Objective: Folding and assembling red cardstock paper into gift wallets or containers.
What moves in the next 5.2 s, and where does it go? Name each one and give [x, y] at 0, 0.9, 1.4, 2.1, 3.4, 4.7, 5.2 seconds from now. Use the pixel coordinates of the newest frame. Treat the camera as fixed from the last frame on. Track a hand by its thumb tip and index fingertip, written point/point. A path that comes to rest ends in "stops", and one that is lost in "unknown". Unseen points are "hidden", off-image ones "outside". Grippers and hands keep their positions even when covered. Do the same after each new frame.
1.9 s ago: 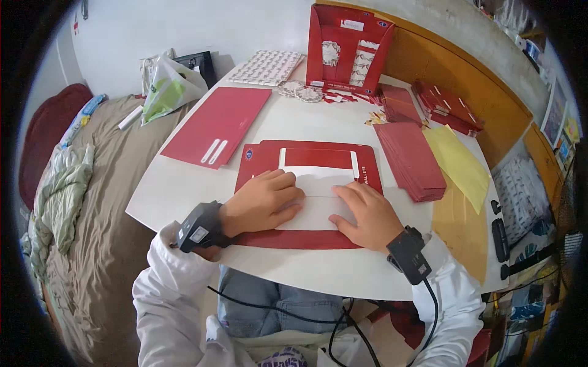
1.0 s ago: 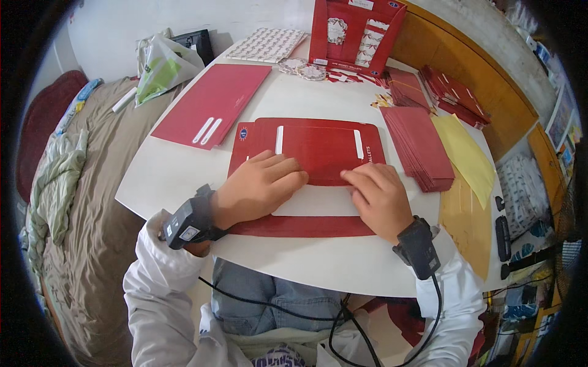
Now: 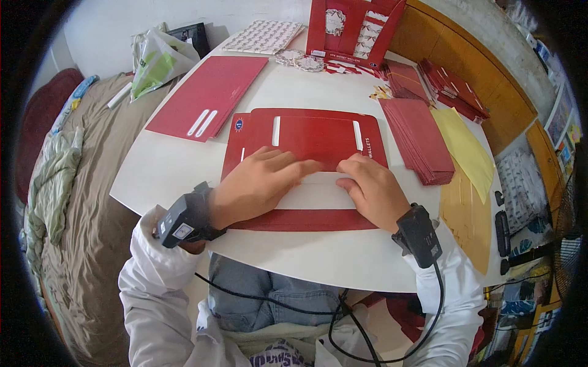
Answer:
left hand: [292, 183]/[313, 170] [299, 196]/[313, 178] [302, 220]/[302, 182] [291, 207]/[280, 187] [298, 230]/[315, 182] [293, 204]/[304, 190] [299, 192]/[305, 184]
right hand: [341, 181]/[338, 168] [339, 188]/[330, 175] [339, 208]/[333, 185] [347, 203]/[347, 192] [340, 208]/[334, 185] [342, 202]/[336, 191] [339, 186]/[338, 173]

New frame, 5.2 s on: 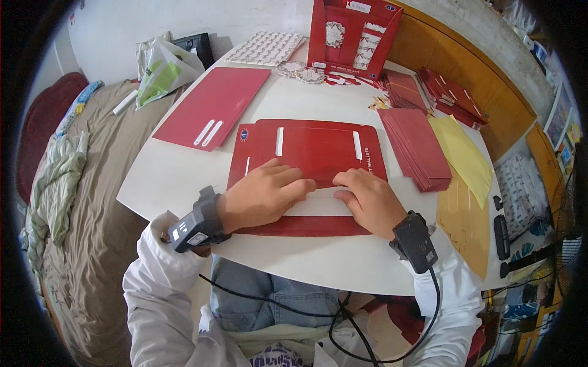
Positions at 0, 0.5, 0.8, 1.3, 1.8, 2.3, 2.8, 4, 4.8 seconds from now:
left hand: [301, 200]/[306, 192] [294, 197]/[299, 187] [293, 206]/[301, 196] [299, 222]/[299, 205] [304, 228]/[317, 198] [302, 223]/[306, 202] [296, 218]/[283, 207] [294, 221]/[304, 200] [303, 227]/[314, 199]
right hand: [339, 194]/[337, 181] [339, 190]/[338, 179] [344, 201]/[330, 190] [344, 220]/[330, 199] [339, 219]/[337, 205] [336, 225]/[336, 205] [345, 216]/[342, 203] [340, 219]/[339, 204] [335, 221]/[331, 205]

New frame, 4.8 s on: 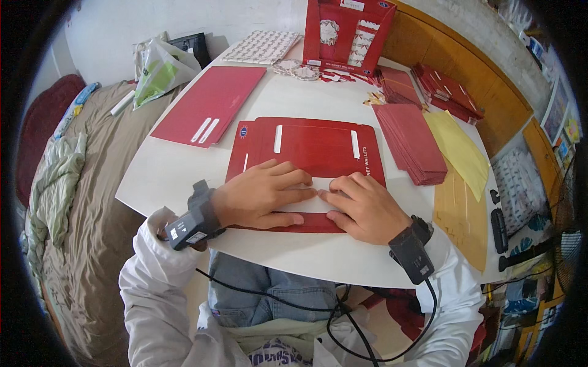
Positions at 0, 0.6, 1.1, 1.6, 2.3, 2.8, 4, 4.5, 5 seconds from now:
left hand: [300, 221]/[310, 193] [291, 218]/[304, 198] [294, 244]/[307, 201] [297, 208]/[295, 174] [297, 217]/[302, 185] [285, 213]/[305, 189] [270, 211]/[274, 182] [262, 211]/[265, 187] [265, 210]/[260, 189]
right hand: [331, 215]/[327, 199] [329, 221]/[330, 198] [330, 220]/[339, 194] [335, 223]/[338, 196] [345, 194]/[353, 164] [343, 203]/[353, 170] [356, 207]/[367, 188] stops

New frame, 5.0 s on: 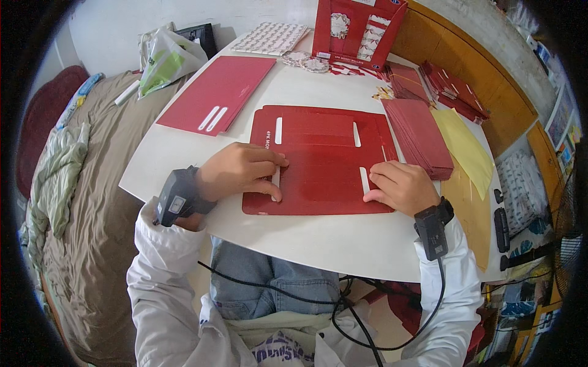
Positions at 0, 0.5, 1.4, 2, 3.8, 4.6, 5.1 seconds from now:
left hand: [273, 200]/[268, 178] [279, 197]/[286, 172] [290, 195]/[314, 187] [290, 194]/[312, 171] [295, 179]/[311, 168] [303, 181]/[313, 167] [304, 185]/[321, 171]
right hand: [365, 200]/[376, 181] [363, 202]/[374, 178] [350, 212]/[365, 176] [353, 198]/[344, 177] [356, 180]/[354, 173] [344, 193]/[343, 174] [342, 201]/[337, 175]

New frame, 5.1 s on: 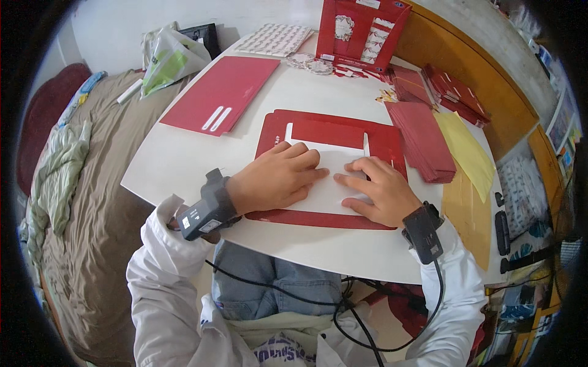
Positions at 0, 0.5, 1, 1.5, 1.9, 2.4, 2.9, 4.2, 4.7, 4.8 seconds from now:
left hand: [307, 187]/[324, 172] [303, 191]/[304, 180] [305, 194]/[317, 177] [305, 194]/[325, 174] [308, 187]/[300, 177] [305, 167]/[309, 122] [303, 190]/[312, 179] [303, 183]/[312, 177] [307, 189]/[318, 175] [308, 189]/[319, 173]
right hand: [345, 203]/[340, 177] [347, 202]/[343, 180] [349, 199]/[340, 177] [349, 197]/[337, 177] [350, 196]/[343, 179] [355, 174]/[364, 135] [354, 194]/[349, 185] [349, 178]/[353, 161] [350, 176]/[350, 160] [352, 177]/[349, 162]

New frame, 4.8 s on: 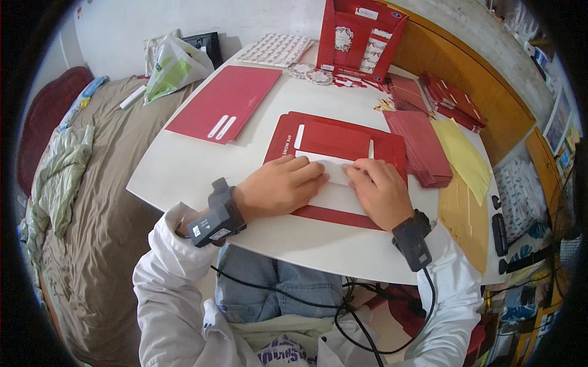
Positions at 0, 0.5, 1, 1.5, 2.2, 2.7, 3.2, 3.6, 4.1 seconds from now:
left hand: [310, 195]/[321, 180] [313, 196]/[323, 180] [312, 195]/[316, 180] [310, 193]/[309, 183] [307, 195]/[318, 182] [308, 190]/[321, 170] [305, 195]/[314, 183] [303, 193]/[318, 177] [311, 183]/[317, 171]
right hand: [353, 184]/[349, 169] [348, 194]/[339, 185] [347, 201]/[343, 189] [351, 207]/[349, 193] [349, 207]/[343, 188] [352, 197]/[347, 174] [352, 199]/[338, 179] [353, 191]/[344, 176] [350, 187]/[344, 170]

